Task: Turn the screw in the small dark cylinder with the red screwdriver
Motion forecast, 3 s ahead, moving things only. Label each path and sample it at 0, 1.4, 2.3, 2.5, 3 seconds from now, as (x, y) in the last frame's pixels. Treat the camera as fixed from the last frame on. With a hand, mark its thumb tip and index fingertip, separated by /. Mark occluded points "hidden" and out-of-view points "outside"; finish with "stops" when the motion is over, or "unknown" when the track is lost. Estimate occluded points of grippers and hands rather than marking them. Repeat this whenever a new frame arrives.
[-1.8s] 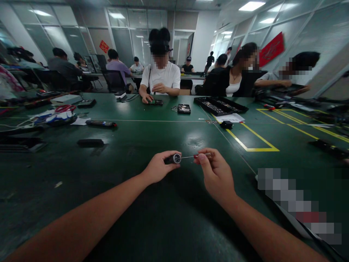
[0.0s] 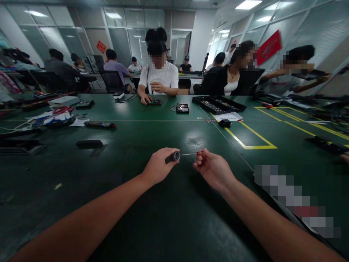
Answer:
red-handled screwdriver: (195, 154) (194, 153) (201, 148) stops
small dark cylinder: (173, 156) (172, 156) (179, 170) (179, 172) (175, 169)
left hand: (177, 162)/(180, 153) (176, 160)/(178, 150) (177, 174)/(182, 167) (183, 176)/(183, 168) (177, 172)/(180, 167)
right hand: (202, 145)/(199, 154) (203, 145)/(201, 151) (213, 142)/(208, 145) stops

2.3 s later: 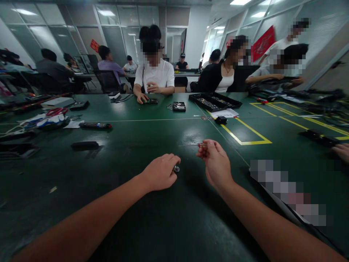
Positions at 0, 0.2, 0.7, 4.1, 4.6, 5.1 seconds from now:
red-handled screwdriver: (196, 146) (195, 146) (194, 147) (189, 152) stops
right hand: (208, 138)/(204, 142) (207, 139)/(203, 143) (205, 139)/(201, 143) (198, 143)/(193, 147) (197, 143)/(193, 147) (194, 143)/(190, 149)

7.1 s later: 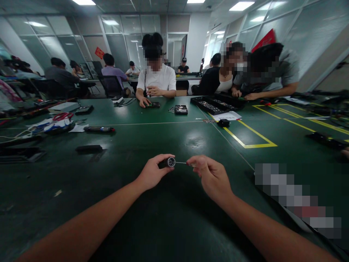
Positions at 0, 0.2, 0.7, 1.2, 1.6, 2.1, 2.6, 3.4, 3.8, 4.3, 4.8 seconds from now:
red-handled screwdriver: (188, 163) (189, 162) (189, 160) (190, 155) stops
left hand: (172, 168)/(175, 157) (172, 168)/(175, 157) (172, 168)/(176, 157) (172, 165)/(175, 154) (173, 167)/(175, 155) (173, 169)/(176, 157) (173, 168)/(176, 157) (172, 169)/(174, 158) (171, 167)/(173, 157) (168, 165)/(174, 156) (175, 176)/(177, 167)
right hand: (194, 158)/(187, 164) (195, 156)/(190, 154) (195, 156)/(191, 154) (199, 147)/(197, 152) (199, 150)/(195, 152) (198, 152)/(194, 154) stops

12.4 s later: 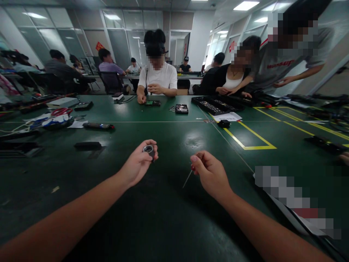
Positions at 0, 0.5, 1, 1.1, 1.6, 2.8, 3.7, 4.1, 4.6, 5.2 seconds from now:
red-handled screwdriver: (191, 171) (193, 168) (191, 157) (191, 157) (189, 159) (188, 161) (188, 161) (189, 164) (188, 162) (180, 151)
small dark cylinder: (149, 151) (164, 155) (169, 161) (169, 162) (168, 162) (168, 163) (168, 163) (168, 163) (167, 162) (162, 156)
left hand: (152, 159)/(154, 145) (171, 161)/(171, 157) (174, 168)/(176, 161) (174, 168)/(176, 162) (174, 168)/(174, 162) (174, 166)/(176, 160) (173, 167)/(175, 161) (173, 167)/(175, 161) (172, 165)/(174, 159) (168, 159)/(169, 152)
right hand: (190, 156)/(191, 163) (197, 153)/(195, 159) (201, 151)/(196, 152) (200, 152)/(195, 153) (196, 157)/(192, 156) (194, 158)/(189, 157) (192, 158)/(190, 153) (194, 157)/(189, 154) (193, 156)/(185, 160) (183, 150)/(183, 148)

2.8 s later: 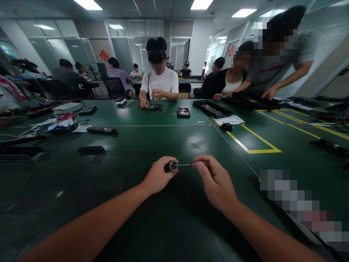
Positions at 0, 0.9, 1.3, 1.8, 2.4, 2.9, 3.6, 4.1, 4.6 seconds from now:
red-handled screwdriver: (191, 165) (192, 165) (193, 168) (191, 166) (184, 155) (186, 158) (188, 158) (188, 157) (192, 153)
small dark cylinder: (171, 167) (171, 167) (171, 167) (170, 166) (165, 160) (168, 163) (170, 165) (170, 164) (169, 162)
left hand: (177, 171)/(179, 164) (176, 171)/(178, 165) (176, 171)/(178, 165) (175, 169)/(177, 163) (171, 163)/(172, 156) (174, 167)/(175, 160) (176, 168)/(176, 162) (176, 168)/(177, 161) (175, 166)/(175, 159)
right hand: (197, 162)/(193, 162) (196, 162)/(194, 157) (198, 161)/(193, 158) (196, 160)/(189, 164) (186, 154)/(186, 152) (191, 155)/(189, 152) (194, 154)/(189, 151) (194, 154)/(190, 153) (200, 144)/(197, 149)

